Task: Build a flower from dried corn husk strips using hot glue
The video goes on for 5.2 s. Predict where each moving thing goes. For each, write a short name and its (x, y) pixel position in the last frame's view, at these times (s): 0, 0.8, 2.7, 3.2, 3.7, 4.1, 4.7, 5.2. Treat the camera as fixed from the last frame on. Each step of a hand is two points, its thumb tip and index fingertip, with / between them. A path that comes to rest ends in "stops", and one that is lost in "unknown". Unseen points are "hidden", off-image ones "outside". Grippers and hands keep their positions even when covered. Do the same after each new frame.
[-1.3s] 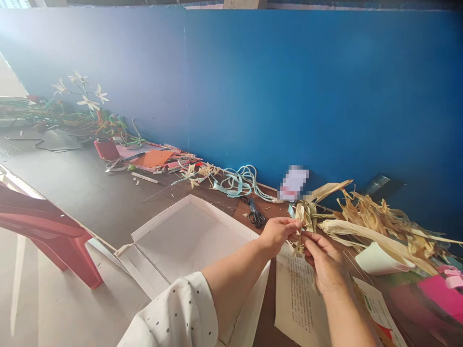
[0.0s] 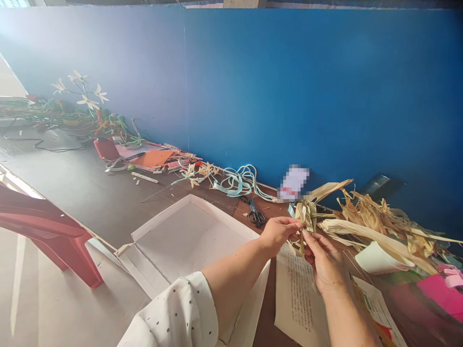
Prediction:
corn husk flower on thin stem: (302, 230) (304, 232) (303, 231) (294, 217) (295, 220) stops
left hand: (306, 223)/(306, 226) (309, 226)/(309, 228) (308, 224)/(303, 227) (297, 212)/(297, 213) (295, 215)/(297, 216) stops
right hand: (304, 232)/(303, 233) (306, 233)/(304, 231) (344, 275)/(340, 274) (327, 261)/(322, 264) (333, 257)/(331, 258) (325, 260)/(323, 261) (321, 258)/(324, 257) unknown

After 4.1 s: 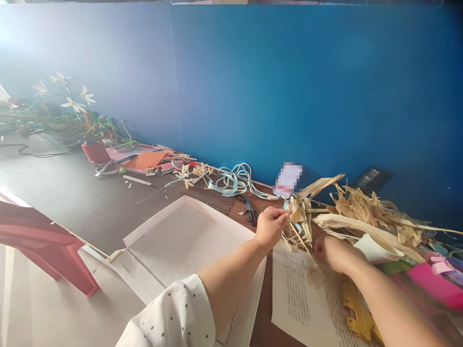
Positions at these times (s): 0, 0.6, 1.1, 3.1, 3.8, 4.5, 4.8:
corn husk flower on thin stem: (289, 218) (289, 218) (290, 219) (301, 228) stops
left hand: (290, 213)/(291, 213) (290, 213)/(291, 214) (291, 214)/(291, 214) (304, 222)/(304, 224) (307, 225)/(307, 226) stops

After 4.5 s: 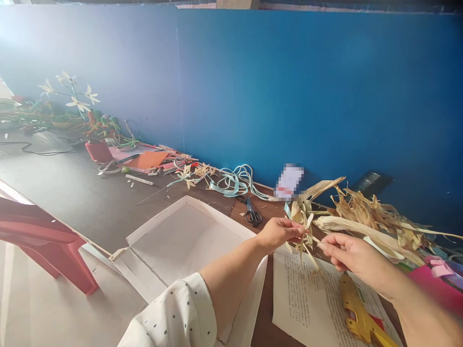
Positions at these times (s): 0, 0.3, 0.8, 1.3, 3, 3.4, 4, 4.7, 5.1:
corn husk flower on thin stem: (303, 233) (303, 232) (302, 233) (302, 231) (298, 227) (299, 228) (299, 229) (297, 228) (296, 226)
thin corn husk strip: (315, 239) (315, 235) (315, 234) (315, 234) (306, 224) stops
left hand: (310, 229)/(306, 232) (309, 228)/(306, 230) (309, 228)/(305, 231) (307, 227)/(305, 230) (302, 220)/(302, 223) (305, 224)/(302, 227) (304, 224)/(302, 228) (300, 221)/(301, 224) (300, 220)/(299, 222)

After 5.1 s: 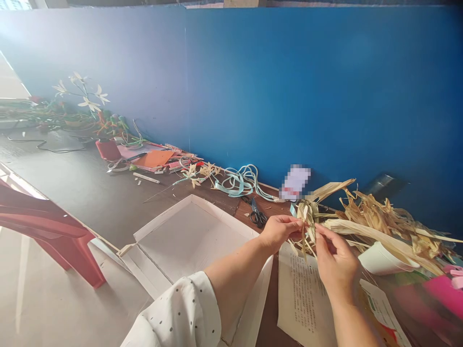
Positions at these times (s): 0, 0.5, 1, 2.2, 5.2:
thin corn husk strip: (311, 227) (309, 237) (312, 231) (316, 232) (319, 230)
yellow hot glue gun: (365, 306) hidden hidden hidden (380, 290)
left hand: (308, 222)/(306, 225) (311, 224)/(308, 227) (310, 223)/(308, 227) (314, 231)/(310, 232) (312, 230)/(310, 236)
right hand: (318, 233)/(316, 225) (310, 239)/(310, 242) (315, 237)/(314, 236) (320, 231)/(322, 230) (356, 300)/(355, 288)

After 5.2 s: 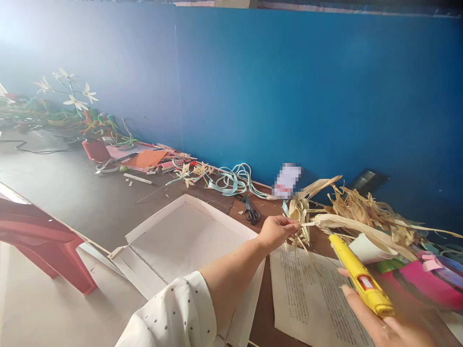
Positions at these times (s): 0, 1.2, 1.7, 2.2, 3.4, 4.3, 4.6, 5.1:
yellow hot glue gun: (360, 276) (342, 270) (339, 281) hidden (338, 294) stops
right hand: (341, 287)/(341, 276) (334, 280)/(332, 274) (338, 287)/(339, 279) unknown

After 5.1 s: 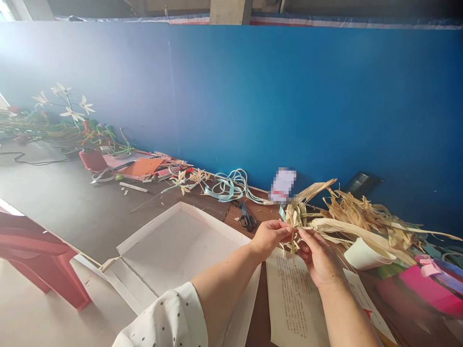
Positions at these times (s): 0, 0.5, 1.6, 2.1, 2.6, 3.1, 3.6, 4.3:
right hand: (300, 229)/(299, 230) (304, 229)/(305, 234) (308, 230)/(311, 222) (304, 236)/(305, 235) (298, 243)/(297, 243) (302, 234)/(304, 235) stops

